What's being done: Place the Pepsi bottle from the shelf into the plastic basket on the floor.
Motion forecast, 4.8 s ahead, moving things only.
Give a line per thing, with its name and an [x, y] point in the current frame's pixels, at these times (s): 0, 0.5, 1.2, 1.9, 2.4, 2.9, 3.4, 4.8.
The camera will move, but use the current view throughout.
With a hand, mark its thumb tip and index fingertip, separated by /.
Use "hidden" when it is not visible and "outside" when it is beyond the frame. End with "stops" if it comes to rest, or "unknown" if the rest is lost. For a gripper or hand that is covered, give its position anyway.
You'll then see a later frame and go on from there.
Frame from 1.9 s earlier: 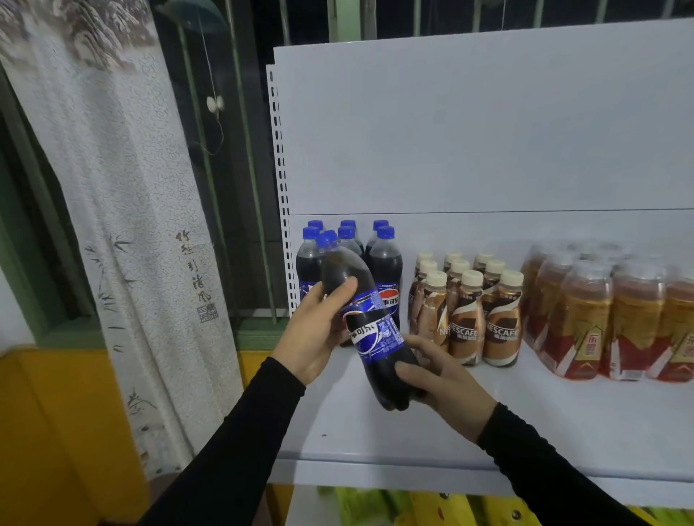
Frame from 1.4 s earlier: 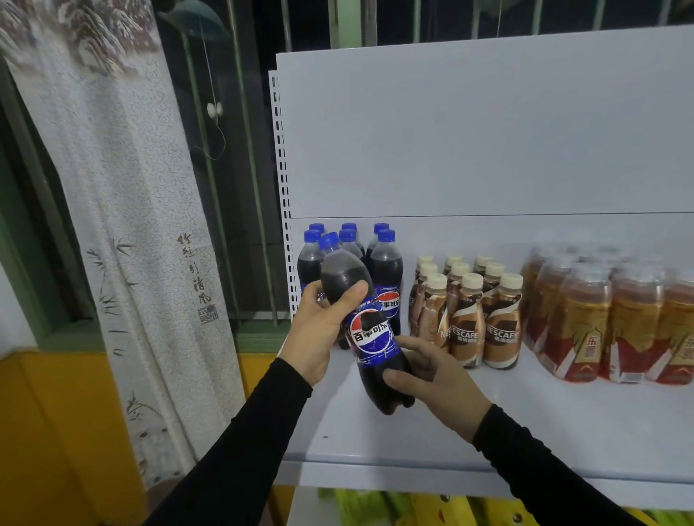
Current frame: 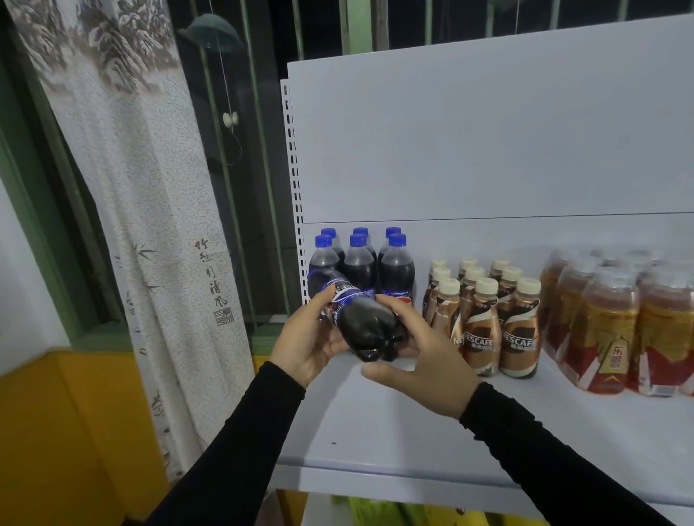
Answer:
Pepsi bottle with blue cap: [354, 309] [380, 315] [396, 333] [368, 318] [396, 330] [491, 371] hidden hidden
left hand: [341, 289]/[350, 297] [380, 309]/[363, 262] [398, 354]/[394, 287] [364, 286]/[344, 262] [387, 315]/[356, 285] [492, 353]/[468, 305] outside unknown
right hand: [365, 364]/[371, 298] [381, 368]/[388, 330] [384, 374]/[394, 333] [381, 365]/[387, 331] [419, 367]/[419, 332] [633, 475]/[679, 408] unknown

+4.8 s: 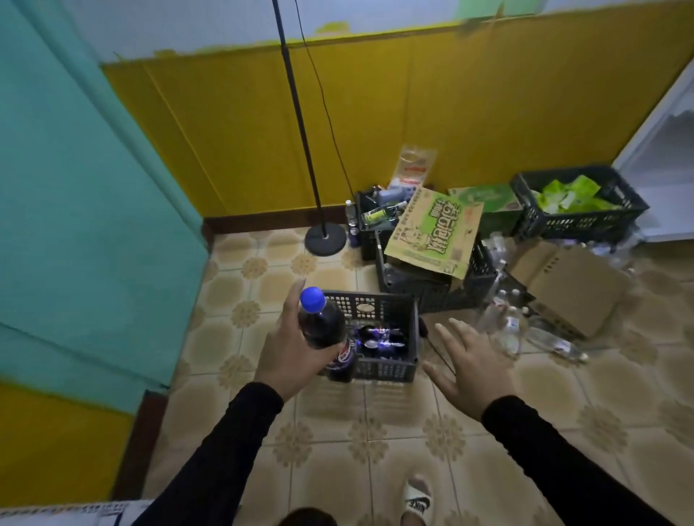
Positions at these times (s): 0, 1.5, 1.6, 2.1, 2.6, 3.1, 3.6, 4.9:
Pepsi bottle with blue cap: [329, 336] [377, 350] [378, 352] [375, 352] [375, 352] [375, 352] [375, 352] hidden
left hand: [346, 345]/[304, 276] [369, 353]/[362, 351] [367, 356]/[358, 351] [364, 360]/[355, 349] [352, 311]/[348, 303] [288, 238]/[279, 223] outside unknown
right hand: [426, 356]/[444, 341] [386, 349]/[397, 343] [386, 349]/[396, 343] [384, 346]/[396, 343] [373, 313]/[387, 308] [333, 232]/[349, 218] [190, 318]/[191, 249] unknown

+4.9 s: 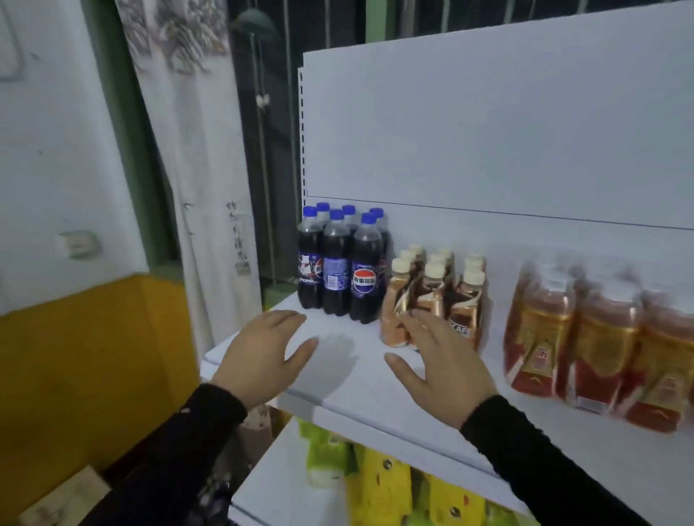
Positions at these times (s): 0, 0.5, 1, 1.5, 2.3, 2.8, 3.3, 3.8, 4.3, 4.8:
Pepsi bottle with blue cap: [310, 260] [296, 254] [290, 258] [280, 269] [278, 274] [271, 273] [270, 273] [272, 273] [270, 268] [261, 264]
left hand: [319, 336]/[302, 318] [305, 261]/[299, 253] [305, 261]/[295, 248] [294, 264]/[291, 258] [289, 256]/[291, 247] [283, 256]/[282, 248] [281, 251]/[278, 243] [284, 252]/[281, 239] [283, 252]/[275, 232] [279, 263]/[270, 228]
right hand: [391, 351]/[405, 321] [316, 297]/[342, 278] [299, 298]/[328, 274] [273, 308]/[296, 283] [278, 308]/[300, 289] [265, 309]/[284, 288] [263, 308]/[284, 290] [266, 302]/[284, 288] [266, 300]/[283, 283] [265, 295]/[271, 280]

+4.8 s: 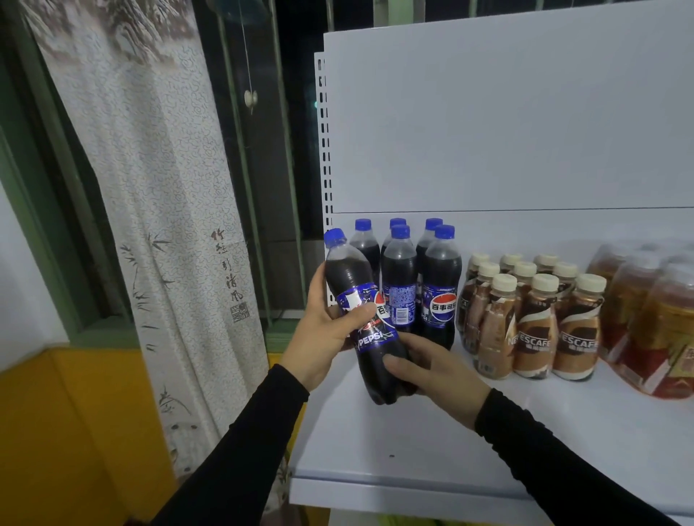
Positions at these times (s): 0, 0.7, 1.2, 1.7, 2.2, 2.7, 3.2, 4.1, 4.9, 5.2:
Pepsi bottle with blue cap: [365, 317] [344, 312] [350, 314] [376, 308] [392, 319] [366, 316] [360, 295] [364, 290] [366, 299] [366, 299]
left hand: [373, 308]/[341, 262] [332, 286]/[341, 300] [336, 287]/[345, 299] [383, 305]/[363, 250] [395, 347]/[387, 286] [377, 295]/[359, 262] [372, 271]/[353, 251] [372, 330]/[352, 295] [410, 234]/[398, 237] [408, 231]/[397, 220]
right hand: [385, 360]/[376, 335] [343, 349]/[352, 287] [352, 356]/[357, 291] [370, 360]/[375, 323] [381, 362]/[385, 319] [388, 366]/[397, 324] [422, 403]/[422, 366] [416, 401]/[422, 368] [418, 384]/[426, 361] [411, 352]/[428, 322]

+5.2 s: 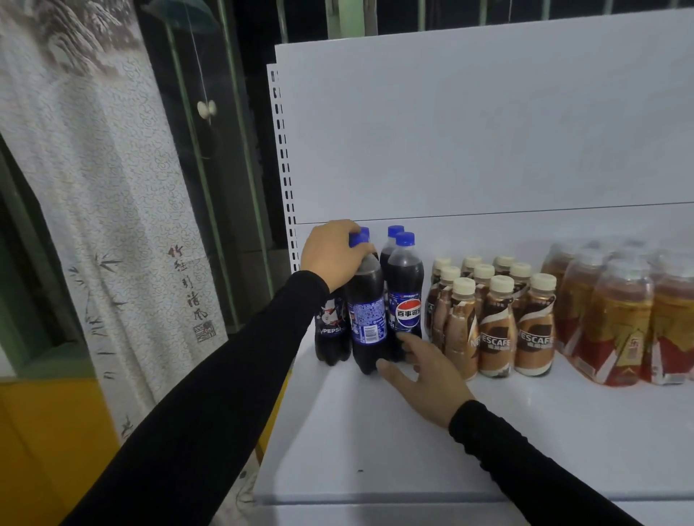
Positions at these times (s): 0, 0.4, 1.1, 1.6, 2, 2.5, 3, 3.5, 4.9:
Pepsi bottle with blue cap: [367, 306] [355, 307] [332, 328] [345, 323] [347, 322] [349, 321] [353, 320] [344, 322] [318, 317]
left hand: [368, 240]/[357, 230] [360, 215]/[345, 209] [333, 292]/[320, 276] [334, 288]/[324, 279] [341, 287]/[340, 283] [343, 290]/[341, 286] [345, 288]/[340, 283] [347, 291]/[328, 279] [308, 296]/[319, 301]
right hand: [376, 362]/[394, 329] [361, 371]/[375, 332] [353, 374]/[363, 348] [387, 350]/[372, 342] [383, 360]/[367, 347] [374, 360]/[371, 345] [379, 364]/[371, 349] [360, 374]/[365, 336] [322, 359]/[333, 294]

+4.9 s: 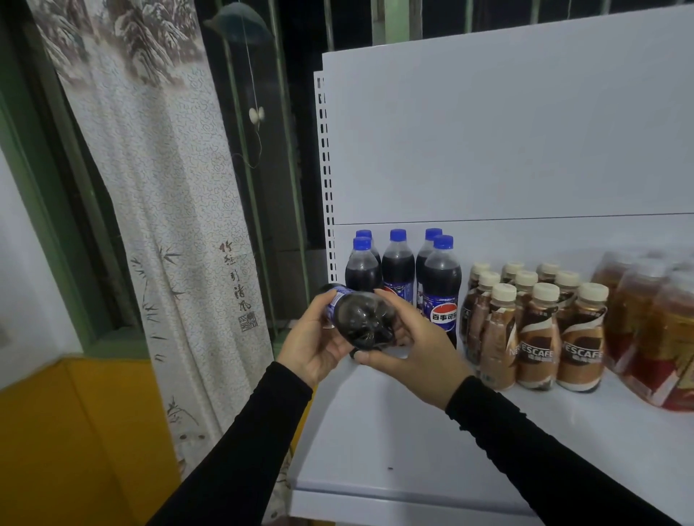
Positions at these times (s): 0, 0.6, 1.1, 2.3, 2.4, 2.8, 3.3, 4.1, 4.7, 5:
Pepsi bottle with blue cap: [356, 313] [357, 309] [393, 323] [408, 319] [406, 312] [403, 302] stops
Pepsi bottle with blue cap: [441, 297] [441, 297] [441, 297] [441, 297] [441, 297] [441, 297] [441, 297] [440, 309] [406, 317] [389, 333]
left hand: [346, 294]/[355, 299] [359, 299]/[343, 280] [399, 318]/[386, 272] [415, 256]/[413, 237] [414, 252]/[411, 235] [408, 250]/[407, 235] [413, 240]/[409, 222] [444, 244]/[434, 236] [388, 233]/[379, 227] [363, 300]/[360, 277]
right hand: [358, 355]/[370, 292] [379, 337]/[384, 303] [390, 378]/[401, 334] [418, 399]/[433, 350] [424, 405]/[440, 362] [432, 415]/[442, 376] [431, 415]/[442, 377] [441, 382]/[456, 367] [413, 386]/[429, 345] [432, 372]/[419, 355]

